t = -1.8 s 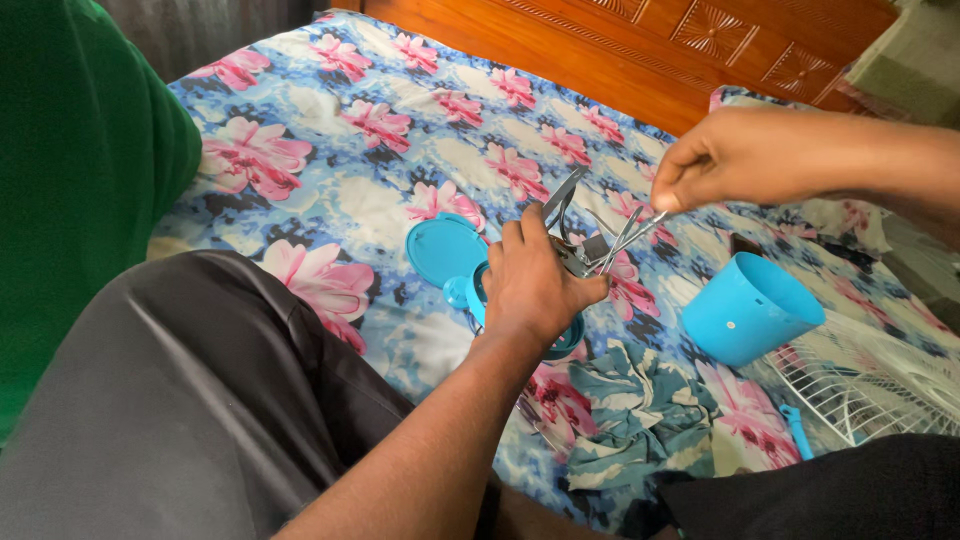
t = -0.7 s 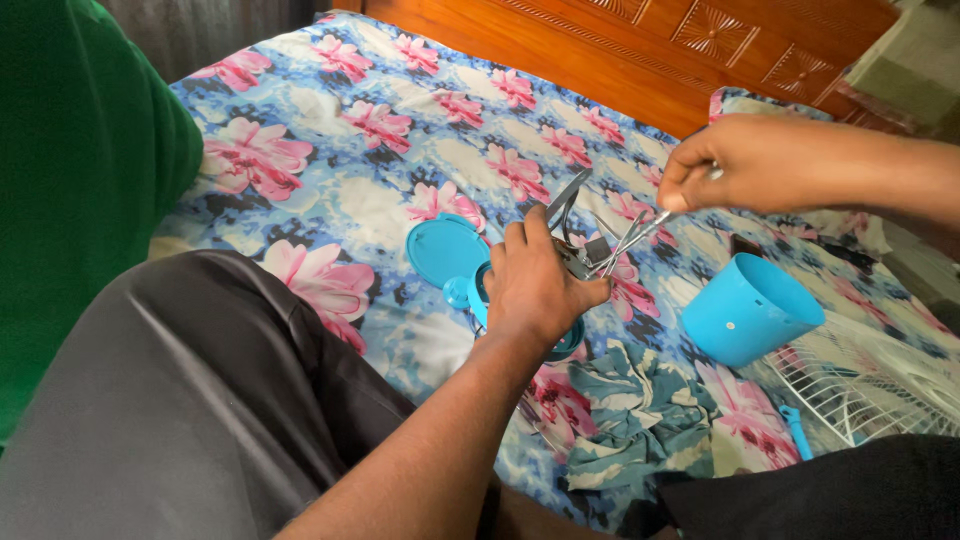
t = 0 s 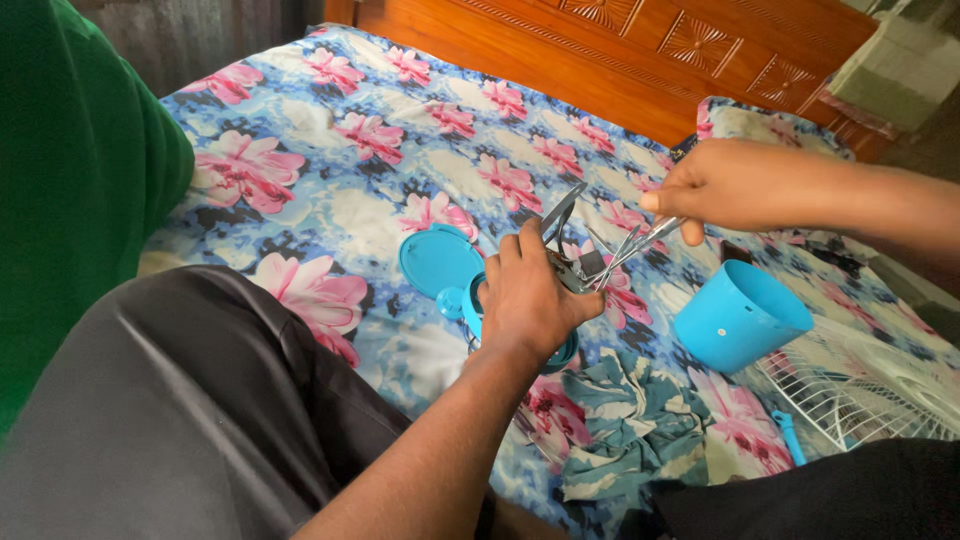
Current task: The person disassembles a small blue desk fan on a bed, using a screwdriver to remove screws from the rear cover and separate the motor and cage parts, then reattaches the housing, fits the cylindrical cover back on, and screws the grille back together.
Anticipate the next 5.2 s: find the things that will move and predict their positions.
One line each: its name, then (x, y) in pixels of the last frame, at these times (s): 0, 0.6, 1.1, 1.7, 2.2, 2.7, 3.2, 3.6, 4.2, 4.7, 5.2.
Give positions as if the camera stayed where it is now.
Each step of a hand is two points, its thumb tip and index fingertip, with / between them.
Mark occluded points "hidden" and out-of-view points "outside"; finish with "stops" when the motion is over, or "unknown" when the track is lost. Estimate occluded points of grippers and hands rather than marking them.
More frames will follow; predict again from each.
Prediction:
thin metal screwdriver: (642, 243) (642, 246) (654, 237) (646, 264) (644, 267) (644, 175) (612, 216) (611, 216) (591, 212) (642, 211) hidden
left hand: (598, 306)/(531, 219) (595, 305)/(530, 221) (594, 303)/(527, 218) (597, 316)/(536, 226) (599, 323)/(541, 231) (613, 318)/(538, 233) (608, 319)/(539, 239) (609, 319)/(537, 236) (599, 311)/(537, 242) (592, 319)/(537, 234) (597, 314)/(534, 217)
right hand: (659, 215)/(686, 224) (649, 213)/(676, 220) (651, 244)/(649, 227) (673, 259)/(682, 251) (662, 271)/(694, 260) (686, 172)/(679, 160) (630, 225)/(612, 208) (632, 223)/(616, 208) (608, 206)/(619, 199) (676, 206)/(686, 230) (636, 289)/(627, 280)

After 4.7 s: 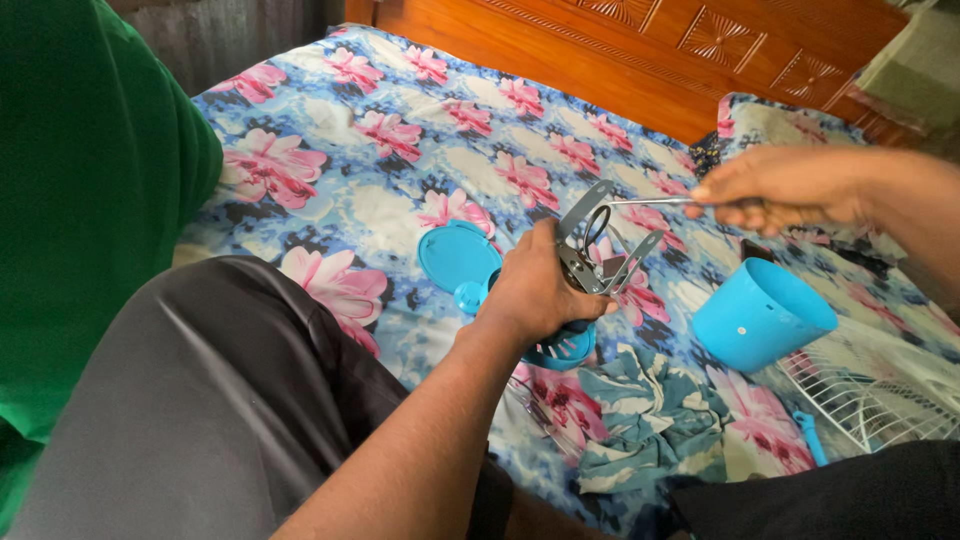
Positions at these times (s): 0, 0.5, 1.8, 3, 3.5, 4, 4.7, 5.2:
thin metal screwdriver: (660, 201) hidden hidden (568, 428) stops
fan motor with metal bracket, wires and blue base: (579, 279) (574, 279) (550, 276) (506, 273) (504, 274) (507, 279) (521, 290) (525, 291)
blue cylindrical motor cover: (762, 315) (762, 315) (772, 318) (773, 211) (829, 178) (868, 158) (740, 169) (714, 222)
left hand: (610, 308)/(554, 224) (616, 302)/(551, 207) (593, 285)/(524, 219) (530, 246)/(510, 222) (526, 243)/(513, 224) (532, 252)/(507, 225) (555, 269)/(529, 223) (561, 278)/(530, 221)
right hand: (695, 194)/(706, 219) (655, 279)/(645, 272) (792, 280)/(812, 264) (812, 234)/(728, 249) (863, 205)/(735, 200) (892, 185)/(781, 176) (795, 202)/(720, 176) (779, 220)/(683, 232)

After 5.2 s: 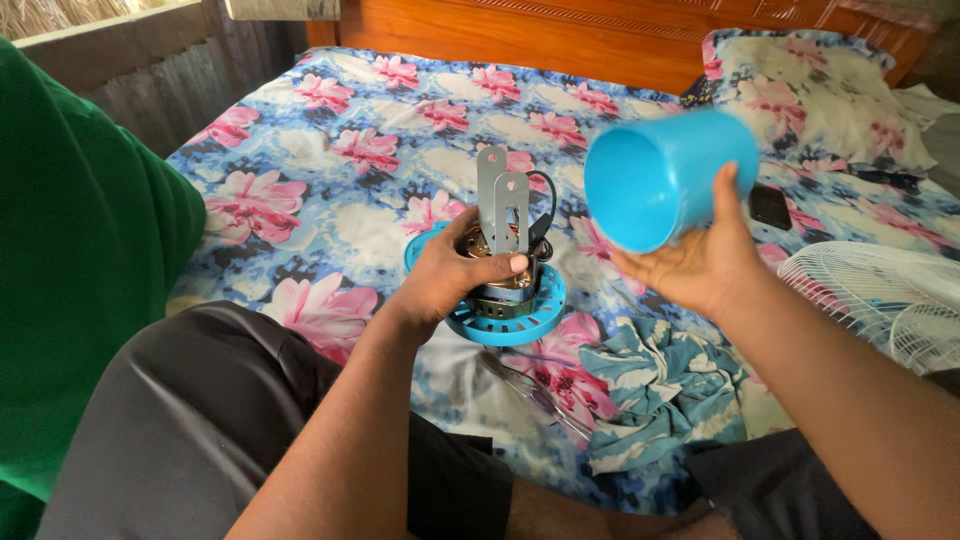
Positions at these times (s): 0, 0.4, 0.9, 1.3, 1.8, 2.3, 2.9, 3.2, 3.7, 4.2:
fan motor with metal bracket, wires and blue base: (501, 282) (476, 273) (435, 292) (432, 315) (446, 312) (449, 313) (468, 332) stops
blue cylindrical motor cover: (669, 179) (655, 200) (655, 193) (648, 186) (675, 189) (697, 151) (737, 115) (714, 121) (653, 134) (635, 138)
left hand: (519, 265)/(490, 212) (425, 183)/(465, 204) (343, 182)/(394, 206) (406, 226)/(404, 240) (549, 142)/(518, 170) outside (774, 152)/(732, 170) (720, 101)/(720, 130) (643, 136)/(634, 152) (630, 137)/(623, 148)
right hand: (741, 162)/(655, 192) (727, 185)/(637, 221) (727, 176)/(641, 222) (720, 167)/(636, 212) (758, 182)/(650, 211) (788, 168)/(659, 184) (796, 138)/(680, 150) (765, 125)/(696, 149) (744, 142)/(622, 154) (731, 144)/(605, 164)

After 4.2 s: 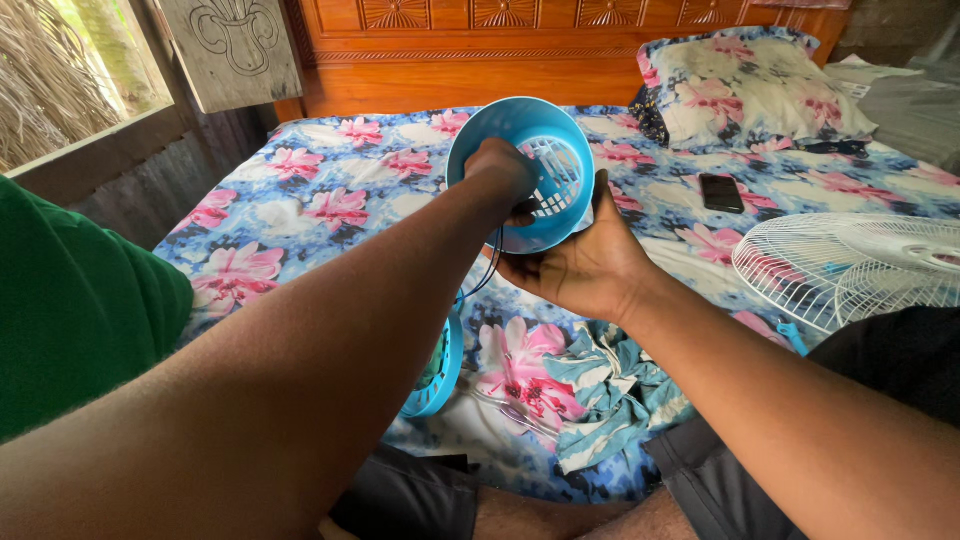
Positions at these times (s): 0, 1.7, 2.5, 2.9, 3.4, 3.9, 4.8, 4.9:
fan motor with metal bracket, wires and blue base: (438, 372) (438, 372) (438, 372) (438, 372) (438, 372) (413, 342) (464, 333) (473, 349)
blue cylindrical motor cover: (525, 174) (404, 268) (331, 274) (319, 272) (354, 244) (460, 203) (473, 235) (466, 261)
left hand: (534, 170)/(532, 180) (315, 243)/(369, 219) (223, 290)/(271, 290) (228, 289)/(274, 296) (255, 282)/(255, 320) (332, 241)/(346, 255) (390, 248)/(429, 280) (391, 298)/(427, 307)
right hand: (610, 165)/(504, 201) outside (610, 100)/(599, 119) (394, 299)/(430, 225) (389, 227)/(426, 188) (499, 189)/(510, 170) (504, 244)/(522, 162) (493, 270)/(508, 186)

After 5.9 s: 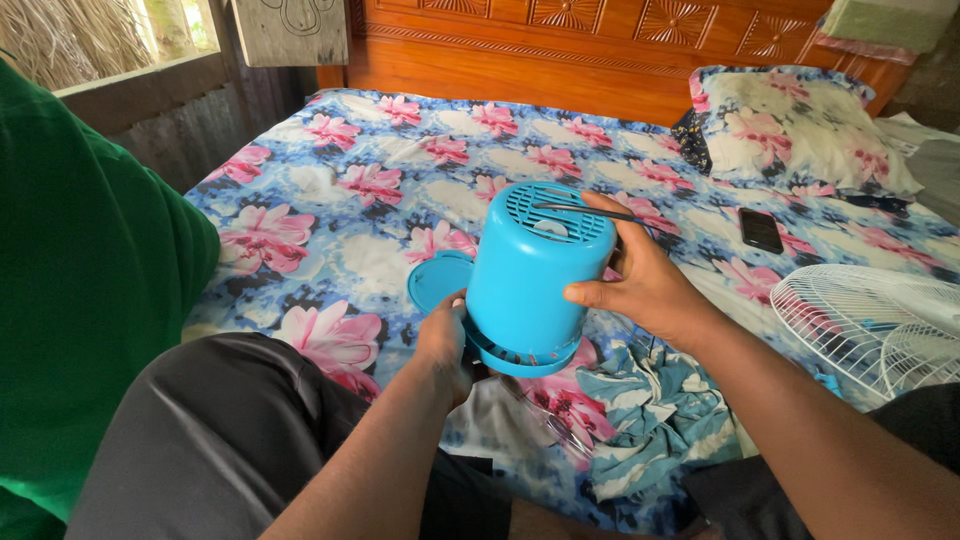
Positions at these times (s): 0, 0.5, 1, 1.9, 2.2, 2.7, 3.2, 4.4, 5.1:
fan motor with metal bracket, wires and blue base: (519, 359) (519, 361) (522, 367) (524, 364) (524, 355) (529, 386) (521, 304) (551, 330) (556, 328)
blue cylindrical motor cover: (538, 270) (537, 273) (536, 283) (535, 283) (535, 279) (529, 304) (515, 299) (556, 317) (558, 307)
left hand: (456, 302)/(481, 290) (458, 302)/(482, 292) (459, 299)/(487, 293) (458, 301)/(480, 297) (461, 298)/(481, 296) (459, 290)/(499, 308) (456, 286)/(510, 281) (504, 229)/(573, 258) (480, 226)/(541, 259)
right hand: (569, 295)/(584, 198) (568, 293)/(585, 200) (574, 298)/(577, 215) (575, 289)/(562, 215) (574, 283)/(561, 212) (570, 323)/(551, 227) (588, 284)/(569, 295) (599, 229)/(580, 247) (604, 234)/(563, 256)

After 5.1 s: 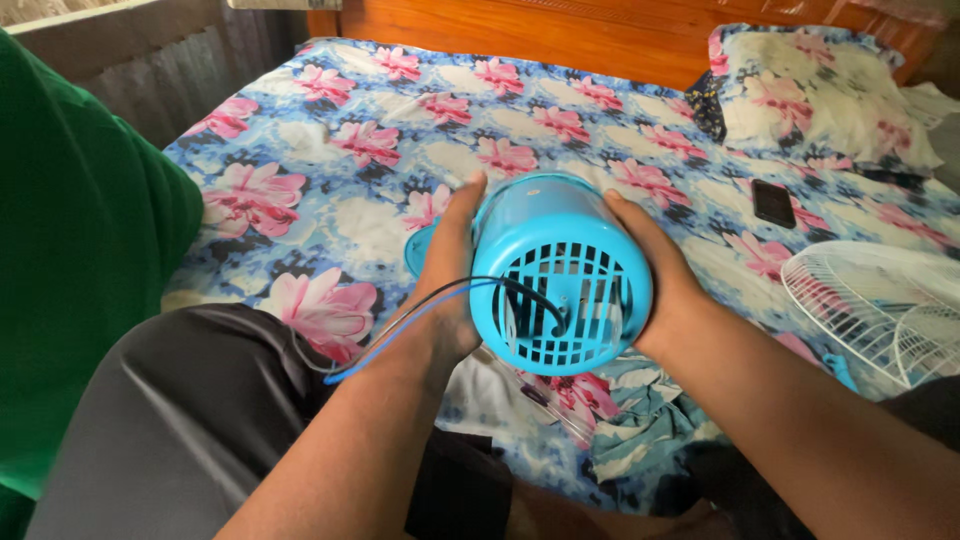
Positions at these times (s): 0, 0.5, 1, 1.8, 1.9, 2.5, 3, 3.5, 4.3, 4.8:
fan motor with metal bracket, wires and blue base: (558, 297) (567, 278) (574, 268) (567, 232) (600, 248) (567, 302) (546, 285) (534, 288) stops
blue cylindrical motor cover: (559, 274) (567, 266) (572, 266) (566, 221) (593, 229) (566, 291) (554, 256) (538, 265) (549, 273) (538, 266)
left hand: (476, 182)/(543, 221) (491, 191)/(552, 209) (504, 194)/(547, 220) (473, 196)/(558, 193) (495, 207)/(548, 225) (506, 224)/(532, 252) (497, 200)/(535, 255) (513, 193)/(521, 170) (526, 201)/(533, 185) (501, 180)/(511, 172)
right hand: (613, 195)/(566, 219) (638, 194)/(592, 218) (595, 214)/(553, 228) (614, 210)/(572, 202) (612, 211)/(567, 207) (600, 214)/(553, 243) (604, 230)/(568, 269) (605, 250)/(580, 267) (679, 100)/(599, 132) (715, 152)/(698, 153)

